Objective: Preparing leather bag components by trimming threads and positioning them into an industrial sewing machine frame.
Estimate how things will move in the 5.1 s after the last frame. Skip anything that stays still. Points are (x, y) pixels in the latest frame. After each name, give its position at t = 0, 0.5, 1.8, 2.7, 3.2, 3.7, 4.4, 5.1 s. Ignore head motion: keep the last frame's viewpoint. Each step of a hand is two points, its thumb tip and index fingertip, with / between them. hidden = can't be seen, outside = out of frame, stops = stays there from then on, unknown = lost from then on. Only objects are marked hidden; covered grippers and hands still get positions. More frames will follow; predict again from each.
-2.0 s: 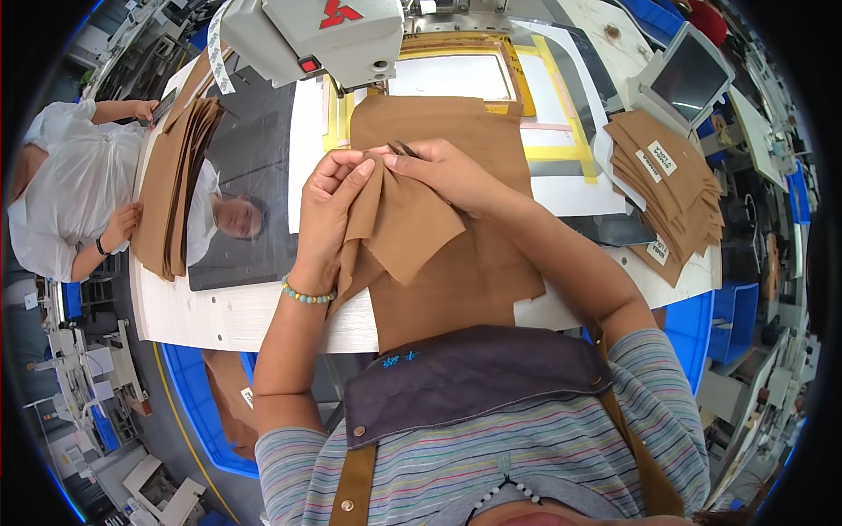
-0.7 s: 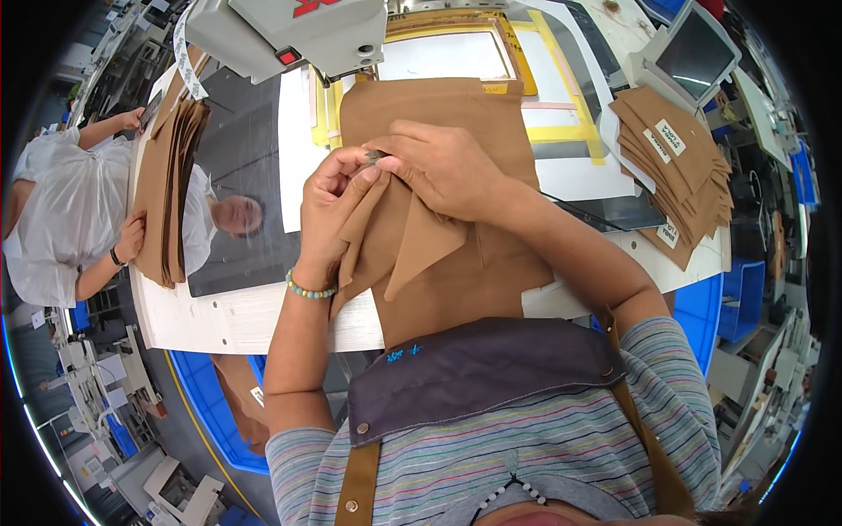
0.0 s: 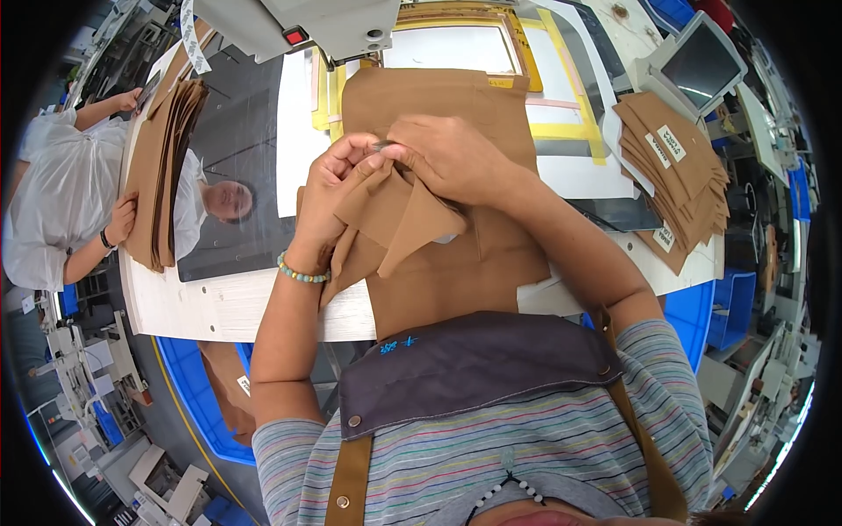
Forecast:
brown fabric panel with label: (388, 230) (391, 217) (392, 222) (394, 223) (394, 222) (397, 215) (219, 252) (295, 224)
red-handled thread snips: (388, 145) (424, 119) (419, 132) (395, 142) (393, 142) (434, 114) (493, 174) (568, 127)
left hand: (382, 156)/(384, 147) (370, 150)/(371, 139) (369, 150)/(370, 144) (376, 156)/(375, 143) (377, 158)/(377, 145) (370, 151)/(369, 137) (129, 306)/(124, 286) (218, 282)/(200, 273)
right hand: (388, 153)/(395, 150) (392, 132)/(395, 136) (391, 151)/(390, 140) (390, 155)/(404, 148) (389, 153)/(403, 151) (398, 125)/(412, 132) (450, 176)/(446, 153) (561, 128)/(565, 110)

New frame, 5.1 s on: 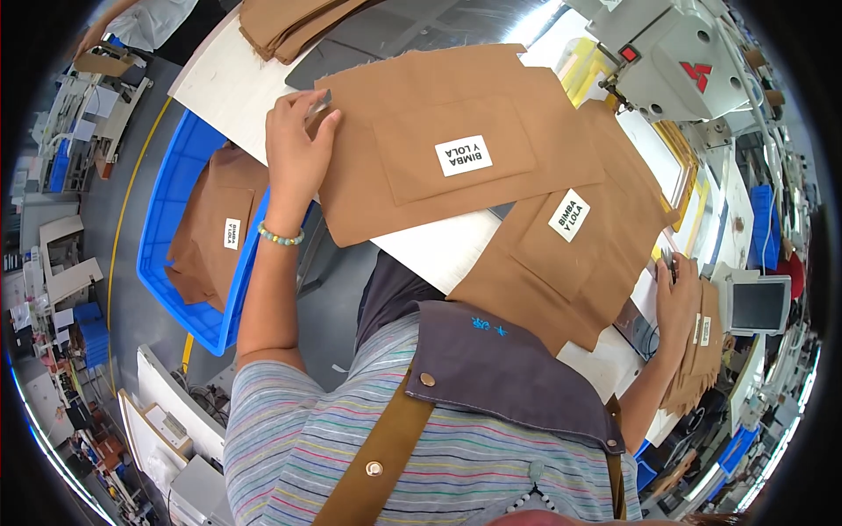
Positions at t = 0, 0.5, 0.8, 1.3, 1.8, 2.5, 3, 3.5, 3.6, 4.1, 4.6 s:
brown fabric panel with label: (454, 142) (440, 125) (434, 129) (435, 126) (432, 128) (443, 127) (437, 119) (443, 125) (442, 128) (269, 154) (224, 219)
left hand: (332, 115)/(323, 92) (427, 169)/(401, 105) (354, 159)/(309, 124) (344, 113)/(308, 116) (357, 116)/(319, 116) (349, 116)/(332, 114) (357, 114)/(331, 118) (356, 120)/(349, 111) (355, 116)/(350, 108) (204, 137)/(190, 138) (200, 250)/(193, 253)
right hand: (666, 263)/(675, 255) (497, 156)/(504, 101) unknown

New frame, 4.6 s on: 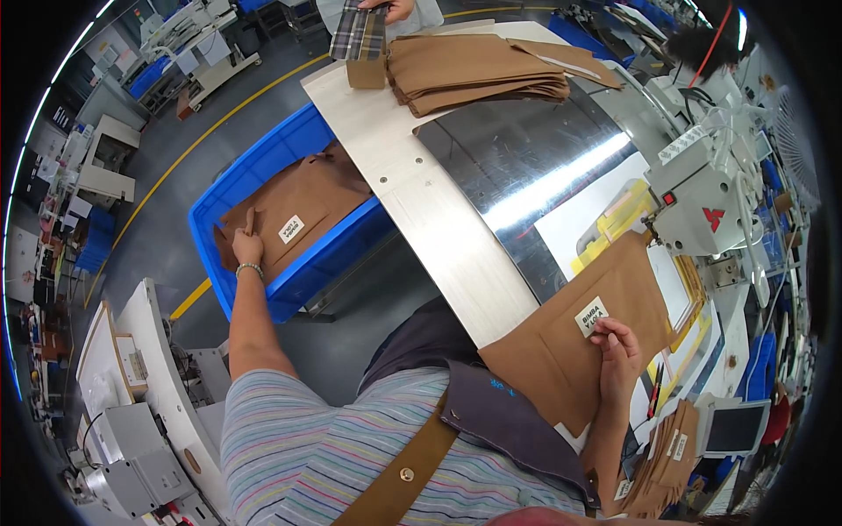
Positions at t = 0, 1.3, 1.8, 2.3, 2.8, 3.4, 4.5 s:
brown fabric panel with label: (292, 217) (287, 219) (294, 213) (294, 213) (294, 213) (295, 225) (491, 88)
left hand: (255, 231)/(247, 230) (324, 198)/(322, 173) (535, 195)/(544, 188) (600, 279)/(609, 248) (366, 164)/(360, 157) (270, 188)/(273, 191) (587, 281)/(594, 258)
right hand: (612, 336)/(604, 323) (620, 342)/(608, 329) (657, 398)/(658, 384) (650, 407)/(662, 383) (661, 408)/(672, 384) (658, 411)/(668, 389) (657, 396)/(662, 388)

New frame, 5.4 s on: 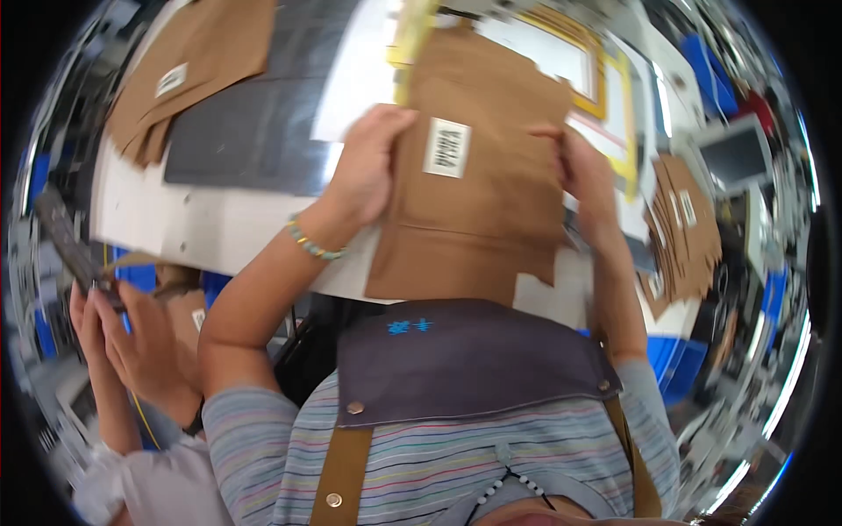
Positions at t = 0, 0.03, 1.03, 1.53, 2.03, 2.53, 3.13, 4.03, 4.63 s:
brown fabric panel with label: (474, 168) (477, 170) (479, 193) (480, 193) (482, 194) (487, 198) (488, 201) stops
red-handled thread snips: hidden hidden (517, 112) (500, 116) (504, 117) (497, 114) (492, 114) stops
left hand: (422, 117)/(430, 122) (424, 117)/(429, 118) (449, 107)/(460, 87) (433, 78)/(463, 86) (465, 107)/(472, 86) (460, 96)/(478, 92) (452, 100)/(478, 100) (458, 108)/(466, 103) (459, 113)/(475, 109)
right hand: (567, 138)/(537, 137) (557, 143)/(532, 142) (497, 112)/(501, 125) (483, 119)/(495, 133) (489, 118)/(497, 131) (484, 118)/(496, 129) (482, 119)/(496, 133) stops

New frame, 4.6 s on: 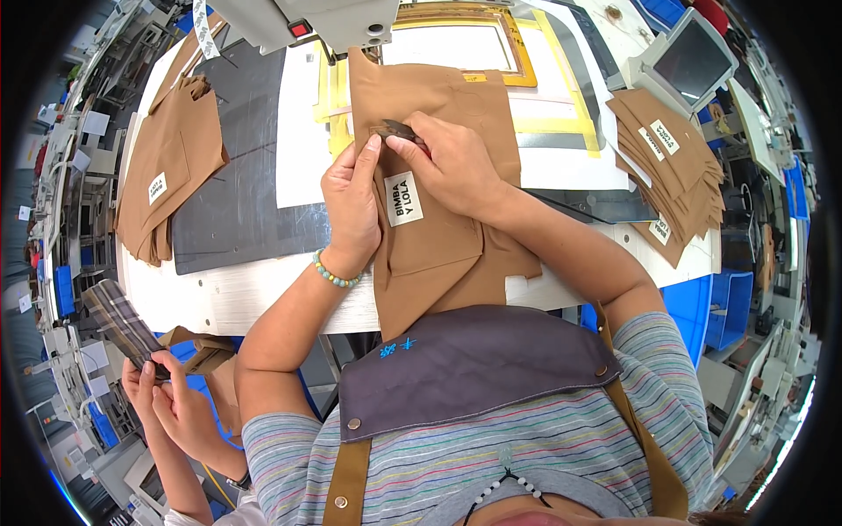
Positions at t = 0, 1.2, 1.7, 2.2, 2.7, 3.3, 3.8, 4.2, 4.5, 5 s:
red-handled thread snips: (401, 131) (444, 144) (450, 136) (457, 128) (463, 121) (451, 126) stops
left hand: (372, 141)/(387, 130) (412, 126)/(426, 122) (412, 124)/(424, 117) (414, 125)/(423, 123) (118, 336)/(114, 291) (197, 302)/(152, 287) (211, 312)/(154, 291) (215, 310)/(158, 293) (219, 307)/(162, 289) (222, 308)/(166, 289)
right hand: (393, 142)/(413, 142) (419, 109)/(443, 138) (423, 103)/(433, 130) (475, 59)/(480, 97) (449, 74)/(456, 110) (432, 82)/(446, 120) (427, 87)/(445, 120) stops

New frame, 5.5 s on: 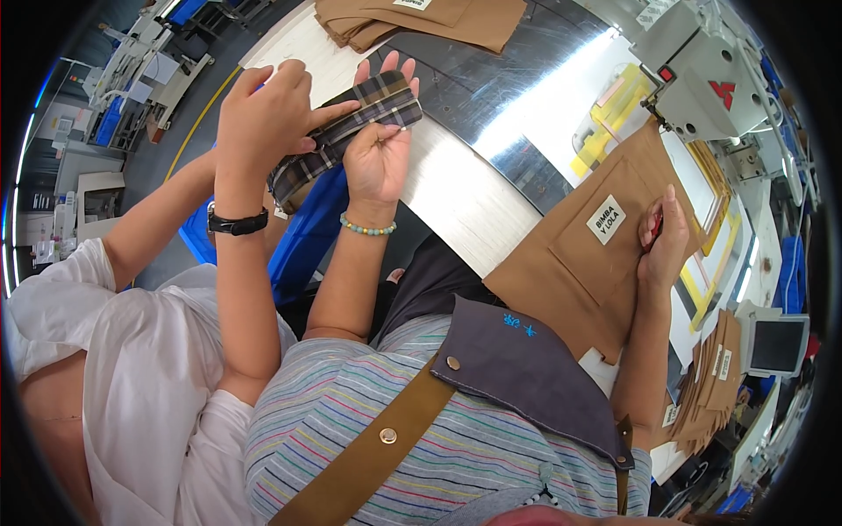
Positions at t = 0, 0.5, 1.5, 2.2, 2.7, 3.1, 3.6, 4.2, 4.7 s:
brown fabric panel with label: (605, 245) (605, 245) (605, 245) (605, 245) (605, 245) (605, 245) (605, 245) (609, 247) (642, 177)
red-handled thread snips: (655, 226) (655, 225) (655, 225) (654, 226) (654, 227) (654, 225) (652, 223) (702, 239) (730, 260)
left hand: (398, 131)/(370, 62) (396, 136)/(374, 69) (391, 130)/(371, 76) (395, 135)/(375, 76) (393, 134)/(373, 77) (392, 131)/(374, 76) (501, 122)/(524, 108) (633, 174)/(627, 151) (621, 191)/(666, 202)
right hand: (671, 189)/(657, 213) (671, 190)/(657, 214) (672, 188)/(657, 214) (670, 188)/(656, 214) (671, 189)/(657, 215) (670, 189)/(655, 213) (665, 189)/(654, 212) (725, 213)/(707, 225) (747, 231)/(733, 232)

